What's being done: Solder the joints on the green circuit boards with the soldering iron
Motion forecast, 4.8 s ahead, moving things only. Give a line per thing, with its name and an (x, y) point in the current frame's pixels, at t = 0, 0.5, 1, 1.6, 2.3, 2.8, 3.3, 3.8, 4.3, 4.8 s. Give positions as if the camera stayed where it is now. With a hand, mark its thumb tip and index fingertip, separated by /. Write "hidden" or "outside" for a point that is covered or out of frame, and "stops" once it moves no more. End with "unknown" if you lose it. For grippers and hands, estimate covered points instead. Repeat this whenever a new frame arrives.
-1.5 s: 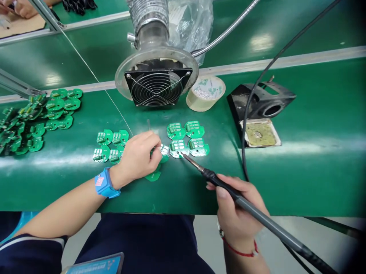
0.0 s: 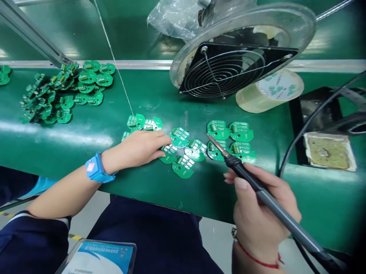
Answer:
soldering iron: (266, 198) (288, 199) (327, 213) (331, 221) (307, 223) (308, 223) (310, 221) (309, 221) (317, 226) outside
solder wire: (119, 72) (118, 73) (114, 76) (138, 77) (152, 86) (161, 95) (166, 96) (169, 95) (175, 90) (181, 78)
left hand: (162, 153)/(167, 147) (166, 151)/(167, 147) (166, 152)/(167, 148) (182, 145)/(188, 148) (191, 148)/(202, 151) (198, 151)/(208, 155) (202, 151)/(212, 155) (204, 152)/(213, 155) (211, 149)/(216, 152) (216, 134)/(228, 141)
right hand: (235, 178)/(248, 165) (253, 176)/(272, 164) (287, 183)/(301, 172) (284, 191)/(283, 181) (263, 193)/(263, 186) (263, 192)/(266, 186) (267, 191)/(267, 185) (267, 191)/(268, 185) (274, 195)/(277, 187) (313, 181)/(318, 173)

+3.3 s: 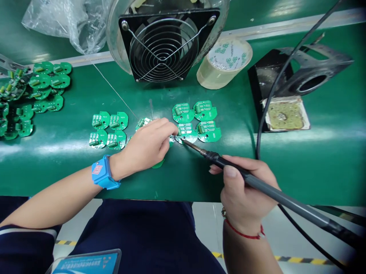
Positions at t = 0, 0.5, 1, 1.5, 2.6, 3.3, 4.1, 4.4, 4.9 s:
soldering iron: (257, 183) (257, 183) (262, 186) (299, 166) (294, 149) (296, 149) (297, 150) (303, 152) (278, 180)
solder wire: (112, 88) (115, 86) (118, 79) (120, 65) (145, 65) (149, 64) (154, 65) (156, 65) (126, 77)
left hand: (164, 137)/(175, 139) (167, 138)/(177, 140) (173, 134)/(179, 136) (174, 117)/(186, 122) (191, 112)/(205, 111) (199, 109)/(210, 112) (204, 110)/(208, 117) (204, 109)/(209, 114) (209, 149)/(215, 142)
right hand: (223, 163)/(225, 157) (223, 164)/(225, 158) (228, 166)/(231, 158) (255, 145)/(259, 136) (251, 130)/(250, 128) (252, 131)/(252, 127) (253, 132)/(251, 128) (257, 133)/(256, 127) (225, 148)/(239, 127)

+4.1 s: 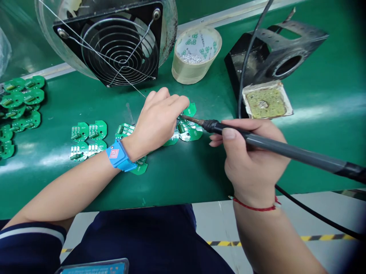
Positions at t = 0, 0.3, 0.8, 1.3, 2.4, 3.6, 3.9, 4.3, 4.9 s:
soldering iron: (268, 144) (272, 146) (245, 181) (265, 162) (272, 188) (277, 194) (274, 193) (275, 192) (272, 189)
solder wire: (117, 71) (117, 70) (79, 90) (61, 81) (56, 82) (72, 98) (80, 98) (86, 96) (95, 90)
left hand: (179, 110)/(184, 115) (178, 108)/(185, 113) (183, 151)/(185, 144) (146, 127)/(151, 125) (146, 134)/(149, 136) (148, 134)/(154, 139) (152, 134)/(157, 137) (157, 132)/(162, 135) (164, 132)/(164, 135)
right hand: (224, 128)/(224, 123) (228, 129)/(228, 123) (196, 150)/(203, 127) (224, 138)/(246, 116) (232, 163)/(246, 146) (231, 167)/(233, 158) (230, 167)/(231, 158) (235, 166)/(236, 158) (234, 165)/(235, 157)

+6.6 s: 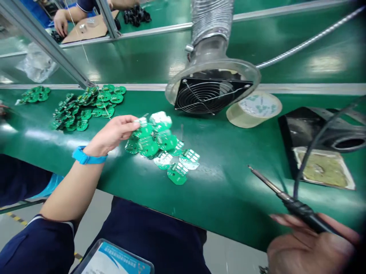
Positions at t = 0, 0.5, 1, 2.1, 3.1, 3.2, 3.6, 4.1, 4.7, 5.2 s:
soldering iron: hidden hidden hidden (296, 215) (243, 205) (240, 203) (236, 200) (240, 202) (240, 203) (269, 207)
solder wire: (97, 88) (60, 85) (104, 92) (136, 86) (142, 96) (141, 98) (143, 102) (147, 102) (149, 104) (164, 104)
green four-board circuit panel: (153, 133) (97, 123) (102, 122) stops
green four-board circuit panel: (176, 161) (176, 161) (176, 161) (180, 162) (195, 161) stops
left hand: (141, 125)/(138, 127) (95, 127)/(90, 122) (130, 151)/(131, 150) (168, 150)/(168, 144) (157, 149)/(161, 154) (157, 149)/(161, 153) (161, 150)/(164, 154) (167, 150)/(169, 153) (173, 151)/(174, 155) (175, 148)/(187, 148)

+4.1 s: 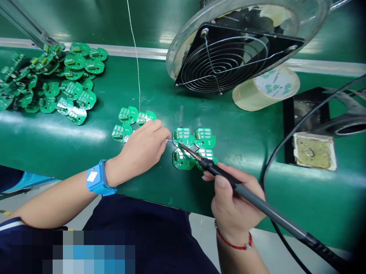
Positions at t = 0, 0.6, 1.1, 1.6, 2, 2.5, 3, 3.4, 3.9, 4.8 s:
soldering iron: (250, 196) (251, 198) (284, 202) (283, 202) (283, 203) (285, 204) (286, 205) (289, 214) (283, 212) (287, 216)
solder wire: (138, 72) (142, 74) (164, 74) (175, 80) (171, 83) (174, 83) (177, 82) (156, 86) (126, 82) (151, 58)
green four-board circuit panel: (194, 148) (194, 148) (194, 148) (194, 148) (194, 148) (194, 148) (194, 148) (194, 148) (194, 148) (191, 139)
left hand: (165, 138)/(167, 141) (172, 139)/(173, 143) (176, 136)/(190, 136) (186, 137)/(201, 137) (188, 136)/(199, 137) (193, 138)/(201, 138) (201, 141)/(204, 139) (202, 159)/(220, 154) (189, 162)/(188, 163) (181, 152)/(181, 153)
right hand: (213, 175)/(219, 165) (213, 174)/(218, 164) (249, 177)/(253, 170) (242, 176)/(245, 168) (243, 177)/(247, 169) (244, 176)/(248, 169) (243, 176)/(248, 168) (245, 179)/(260, 165) (229, 176)/(259, 156) (252, 184)/(269, 169)

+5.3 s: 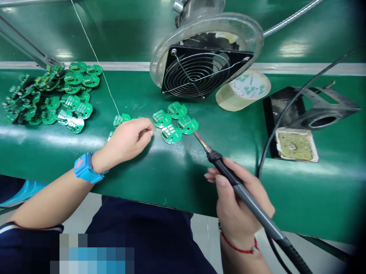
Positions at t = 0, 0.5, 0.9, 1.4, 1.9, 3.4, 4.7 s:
soldering iron: (249, 199) (233, 191) (230, 188) (229, 189) (228, 187) (259, 171) (258, 171)
solder wire: (104, 76) (107, 90) (109, 92) (111, 94) (115, 94) (139, 80) (144, 85)
left hand: (150, 132)/(152, 138) (146, 131)/(148, 136) (146, 130)/(149, 136) (150, 132)/(151, 138) (155, 134)/(155, 139) (170, 125)/(171, 131) (181, 128)/(179, 133)
right hand: (215, 176)/(224, 162) (201, 171)/(204, 160) (201, 170)/(204, 159) (199, 171)/(202, 159) (199, 169)/(203, 157) (229, 153)/(230, 144) (223, 152)/(224, 145)

